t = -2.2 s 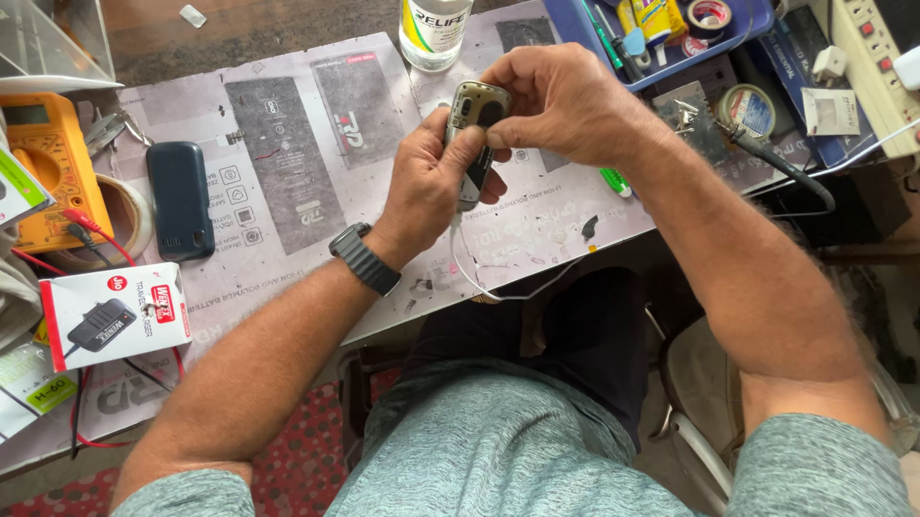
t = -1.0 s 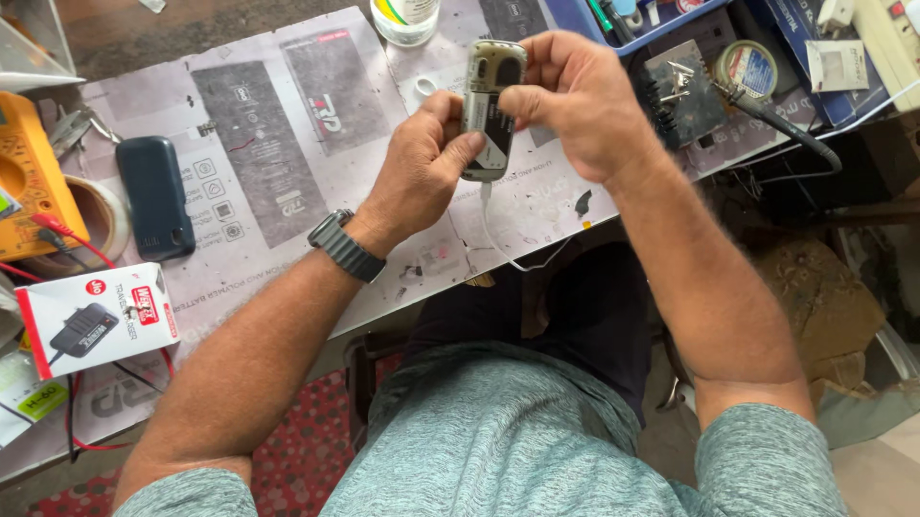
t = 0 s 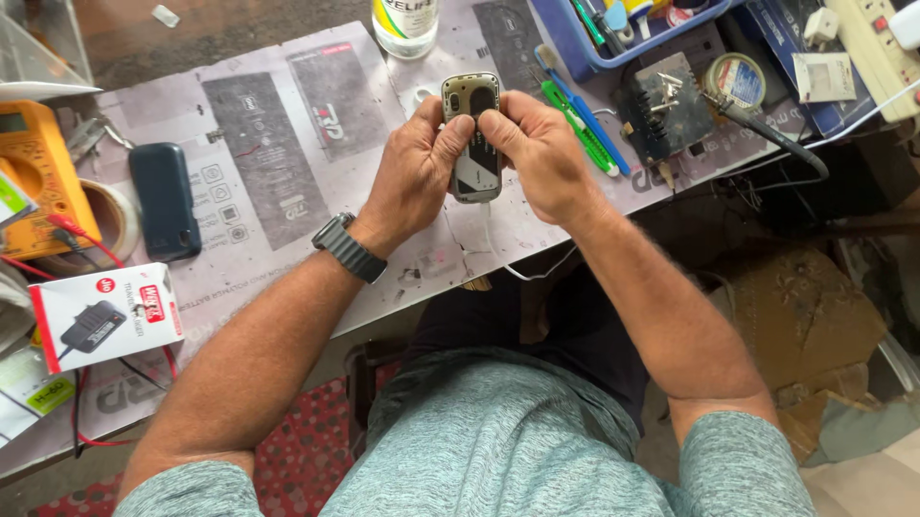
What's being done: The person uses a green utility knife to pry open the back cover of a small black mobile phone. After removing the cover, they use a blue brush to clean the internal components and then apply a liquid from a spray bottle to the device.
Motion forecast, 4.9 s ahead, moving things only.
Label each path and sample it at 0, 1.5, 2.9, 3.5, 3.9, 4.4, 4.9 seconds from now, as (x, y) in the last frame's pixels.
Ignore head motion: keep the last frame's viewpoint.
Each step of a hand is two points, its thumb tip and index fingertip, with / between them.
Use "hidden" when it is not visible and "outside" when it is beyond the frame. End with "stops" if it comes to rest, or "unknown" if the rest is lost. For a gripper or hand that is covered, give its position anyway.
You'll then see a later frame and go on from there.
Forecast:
small black keypad phone: (473, 138) (492, 106) (488, 129) stops
white charging cable: (506, 266) hidden (516, 248) stops
left hand: (468, 118)/(471, 121) (481, 146)/(486, 141) (467, 134)/(467, 102) (464, 137)/(466, 106) stops
right hand: (487, 117)/(470, 116) (491, 146)/(492, 117) (534, 160)/(485, 133) (530, 161)/(487, 136) (529, 162)/(488, 139) (529, 165)/(486, 139) (526, 169)/(484, 141)

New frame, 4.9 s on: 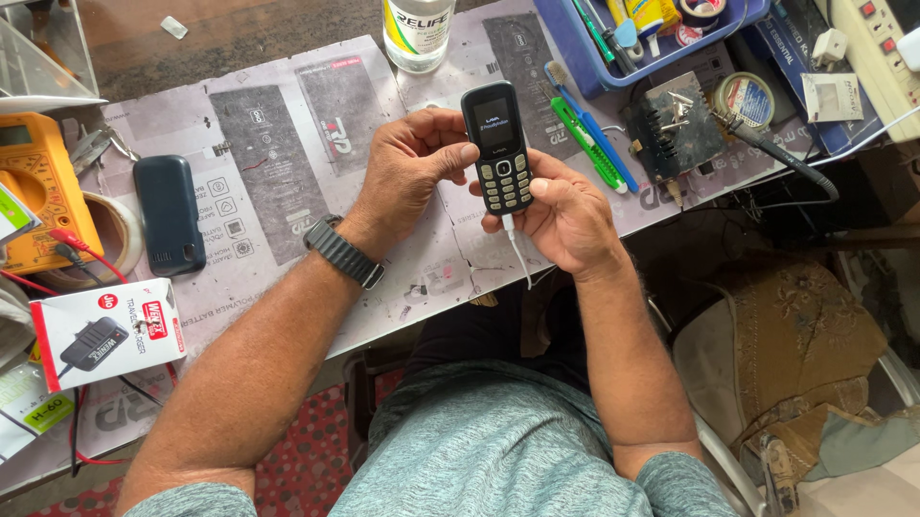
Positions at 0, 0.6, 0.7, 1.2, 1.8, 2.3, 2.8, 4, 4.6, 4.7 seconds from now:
small black keypad phone: (497, 148) (495, 151) (496, 152) (491, 151) (491, 153) (491, 154) (483, 161) (470, 156) (518, 194) (521, 204)
left hand: (472, 150)/(476, 124) (470, 152)/(474, 127) (472, 154)/(474, 126) (480, 167)/(484, 125) (479, 167)/(482, 124) (479, 167)/(482, 127) (480, 160)/(481, 145) (460, 144)/(446, 111) (503, 214)/(510, 177) (516, 221)/(524, 190)
right hand: (537, 182)/(494, 153) (535, 186)/(493, 155) (533, 187)/(495, 155) (530, 187)/(491, 153) (529, 189)/(489, 153) (529, 188)/(491, 154) (522, 189)/(488, 161) (542, 272)/(562, 246) (512, 211)/(528, 178) (522, 219)/(534, 188)

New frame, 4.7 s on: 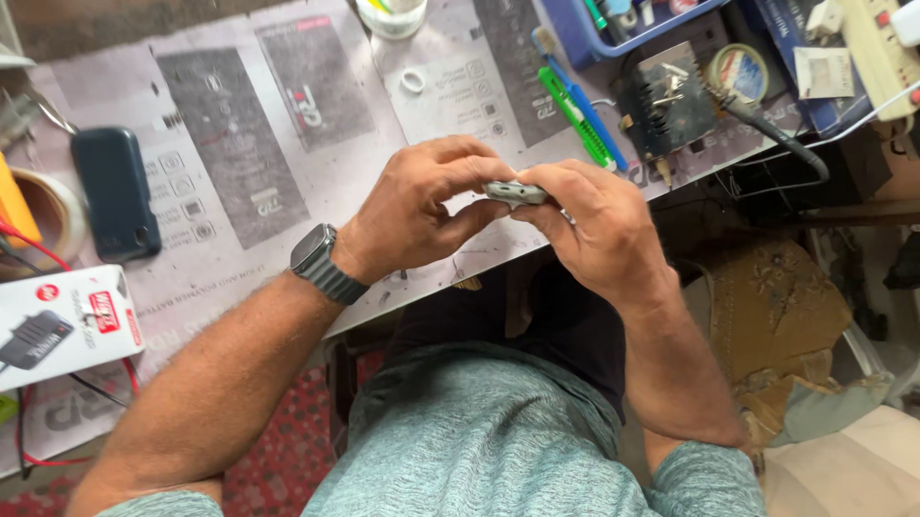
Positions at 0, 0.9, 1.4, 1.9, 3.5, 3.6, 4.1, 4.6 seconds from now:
small black keypad phone: (513, 192) (468, 220) (454, 215) (450, 216) (371, 209) (360, 284) (309, 424) (355, 424)
green utility knife: (576, 118) (576, 118) (529, 148) (544, 206) (378, 461) stops
left hand: (509, 211)/(517, 178) (493, 225)/(502, 183) (471, 222)/(480, 201) (471, 223)/(471, 192) (382, 211)/(352, 216) (350, 283)/(346, 270) (305, 413)/(317, 393) (356, 406)/(365, 382)
right hand: (515, 208)/(528, 175) (582, 179)/(588, 163) (543, 161)/(548, 146) (551, 192)/(543, 144) (501, 354)/(501, 349) (517, 393)/(522, 392) (454, 505)/(456, 512) (387, 471)/(388, 477)

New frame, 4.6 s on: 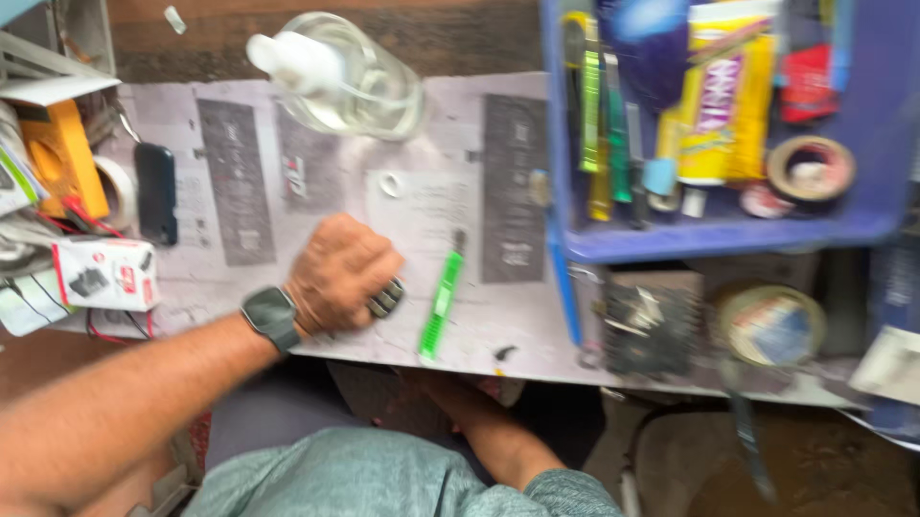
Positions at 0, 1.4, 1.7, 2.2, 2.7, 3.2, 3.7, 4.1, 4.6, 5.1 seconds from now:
small black keypad phone: (385, 297) (420, 105) (397, 103) (381, 106) (364, 130) (369, 129) (366, 120) (366, 123) (360, 130) (360, 128)
green utility knife: (441, 300) (488, 143) (403, 149) (419, 78) (376, 72) outside outside outside outside (432, 41)
left hand: (389, 281)/(403, 261) (438, 109)/(425, 69) (409, 109)/(410, 67) (399, 108)/(396, 62) (378, 127)/(371, 77) (383, 135)/(372, 78) (387, 113)/(376, 70) (386, 116)/(376, 84) (383, 121)/(369, 91) (391, 120)/(373, 100)
right hand: (391, 355)/(391, 360) (505, 119)/(496, 64) (586, 184)/(487, 51) (526, 112)/(475, 110) (448, 112)/(413, 50) (511, 88)/(468, 38) (437, 116)/(435, 93) (440, 91)/(425, 73) (407, 125)/(399, 92) (411, 145)/(404, 106)

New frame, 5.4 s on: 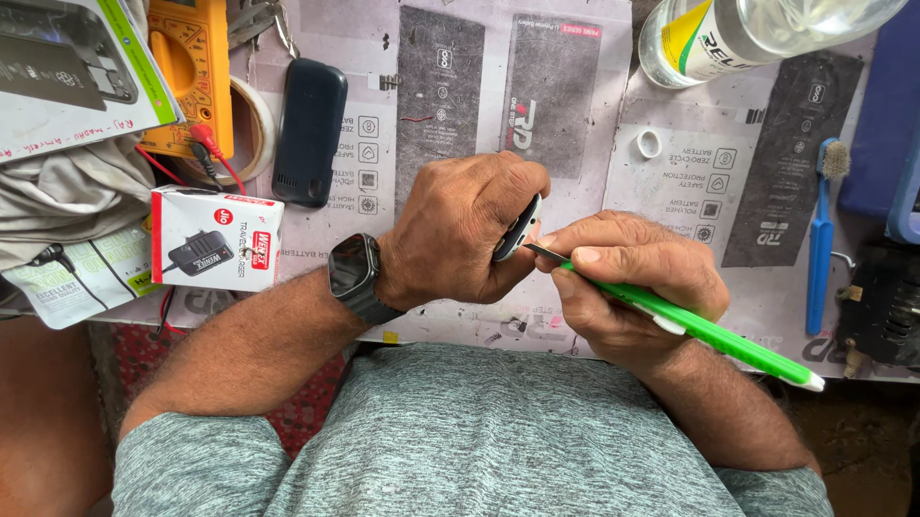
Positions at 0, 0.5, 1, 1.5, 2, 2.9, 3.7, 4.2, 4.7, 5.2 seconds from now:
green utility knife: (684, 319) (679, 320) (688, 306) (691, 296) (696, 300) (693, 303) (693, 304) (691, 308) (701, 303) (705, 302)
left hand: (565, 252)/(539, 191) (565, 251)/(537, 192) (567, 244)/(538, 192) (566, 237)/(536, 191) (564, 239)/(538, 189) (564, 233)/(539, 190) (565, 233)/(536, 186) (564, 236)/(536, 189) (564, 232)/(537, 188) (561, 230)/(540, 189)
right hand: (582, 273)/(584, 241) (553, 258)/(574, 240) (562, 241)/(588, 226) (564, 242)/(591, 230) (586, 260)/(591, 229) (575, 249)/(595, 221) (570, 243)/(596, 229) (566, 248)/(594, 224) (576, 236)/(603, 226) (574, 240)/(605, 227)

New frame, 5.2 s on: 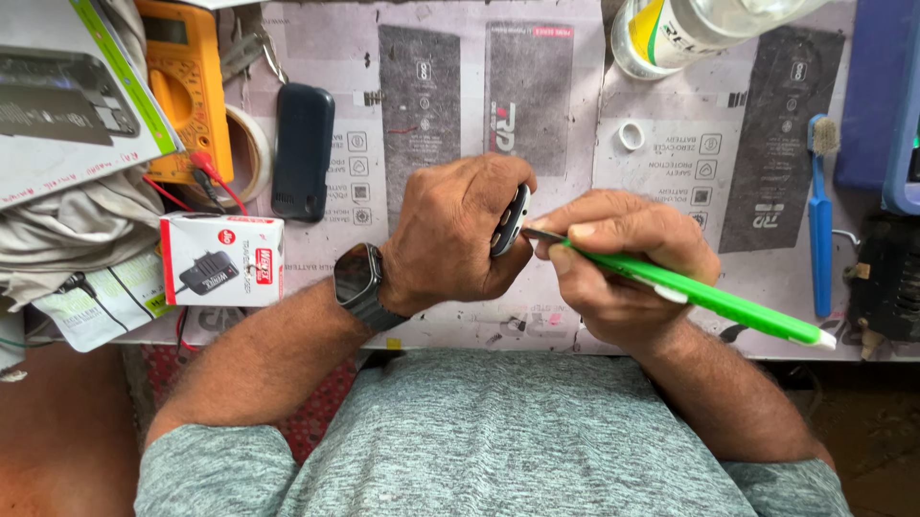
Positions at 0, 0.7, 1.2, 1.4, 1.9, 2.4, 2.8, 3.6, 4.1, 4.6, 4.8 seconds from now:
small black keypad phone: (510, 221) (506, 228) (507, 230) (508, 230) (513, 229) (509, 229) (508, 228) (509, 230) (505, 228) (511, 228) (525, 243)
green utility knife: (690, 290) (677, 307) (666, 322) (668, 321) (711, 286) (709, 283) (703, 284) (703, 294) (707, 284) (728, 289) (729, 298)
left hand: (546, 226)/(525, 188) (553, 237)/(524, 199) (556, 238)/(524, 201) (556, 242)/(522, 202) (523, 244)/(518, 203) (517, 248)/(515, 211) (513, 248)/(515, 209) (512, 244)/(517, 208) (523, 253)/(517, 204) (549, 238)/(505, 204) (545, 235)/(555, 196)
right hand: (558, 236)/(585, 221) (548, 251)/(566, 238) (561, 267)/(564, 241) (585, 273)/(562, 248) (579, 247)/(600, 236) (576, 244)/(588, 239) (566, 246)/(588, 239) (566, 244)/(586, 241) (576, 236)/(594, 227) (597, 256)/(625, 237) (596, 256)/(626, 241)

